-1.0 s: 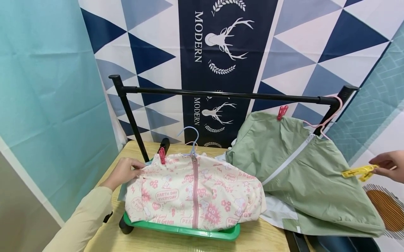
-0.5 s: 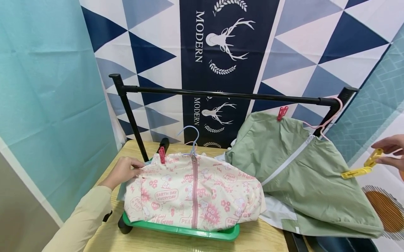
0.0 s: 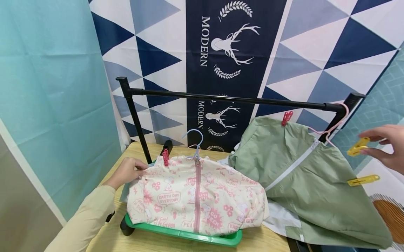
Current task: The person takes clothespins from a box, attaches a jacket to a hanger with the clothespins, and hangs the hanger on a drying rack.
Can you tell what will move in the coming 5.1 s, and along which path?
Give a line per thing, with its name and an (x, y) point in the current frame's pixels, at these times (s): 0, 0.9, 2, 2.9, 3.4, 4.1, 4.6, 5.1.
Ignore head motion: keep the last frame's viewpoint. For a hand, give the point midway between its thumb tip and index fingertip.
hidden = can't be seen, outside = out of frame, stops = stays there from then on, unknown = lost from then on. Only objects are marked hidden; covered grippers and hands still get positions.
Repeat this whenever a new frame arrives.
yellow clothespin: hidden (298, 143) (254, 155) (231, 167) (230, 168) (229, 168) (229, 172) (230, 167)

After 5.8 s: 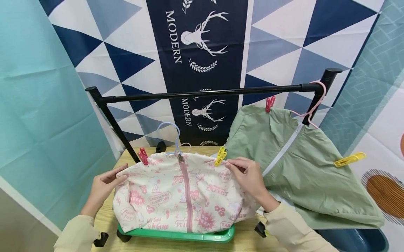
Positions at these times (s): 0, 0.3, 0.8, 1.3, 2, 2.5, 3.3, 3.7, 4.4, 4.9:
pink patterned jacket on blue hanger: (187, 193) (184, 191) (185, 178) (205, 150) (233, 159) (234, 162) (257, 147) (281, 148) (297, 156) (288, 166)
yellow clothespin: (221, 156) (222, 153) (240, 136) (284, 121) (300, 141) (300, 148) (326, 135) (347, 126) (362, 129) (345, 147)
left hand: (133, 171) (130, 169) (130, 177) (152, 181) (198, 194) (199, 186) (213, 136) (237, 134) (260, 140) (253, 156)
right hand: (232, 164) (235, 161) (252, 144) (292, 130) (308, 149) (309, 156) (338, 144) (361, 136) (378, 140) (363, 159)

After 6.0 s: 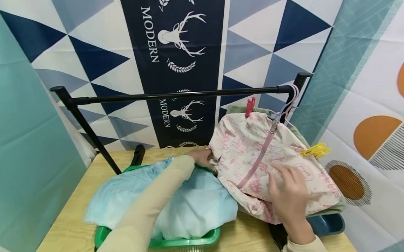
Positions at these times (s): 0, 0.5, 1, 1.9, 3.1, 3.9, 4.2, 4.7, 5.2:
light blue jacket on pink hanger: (168, 200) (168, 200) (165, 202) (165, 202) (163, 202) (160, 199) stops
left hand: (221, 160) (194, 159) (150, 168) (121, 178) (117, 183) (113, 185) (111, 185) (109, 188) (111, 182)
right hand: (278, 168) (233, 187) (234, 190) (227, 178) (224, 176) (228, 170) (224, 170) stops

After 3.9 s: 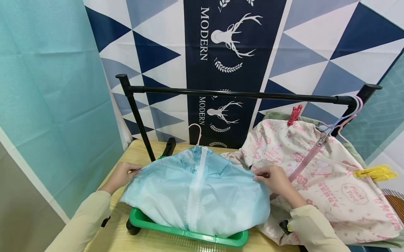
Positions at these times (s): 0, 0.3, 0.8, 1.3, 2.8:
right hand: (261, 176) (257, 175) (256, 174) (258, 173) (282, 185)

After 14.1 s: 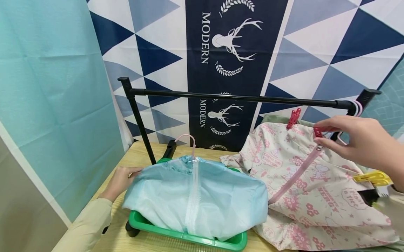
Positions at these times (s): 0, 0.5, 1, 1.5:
red clothespin: (318, 132) (272, 129) (233, 131) (191, 139)
right hand: (323, 137) (278, 131) (238, 132) (196, 141)

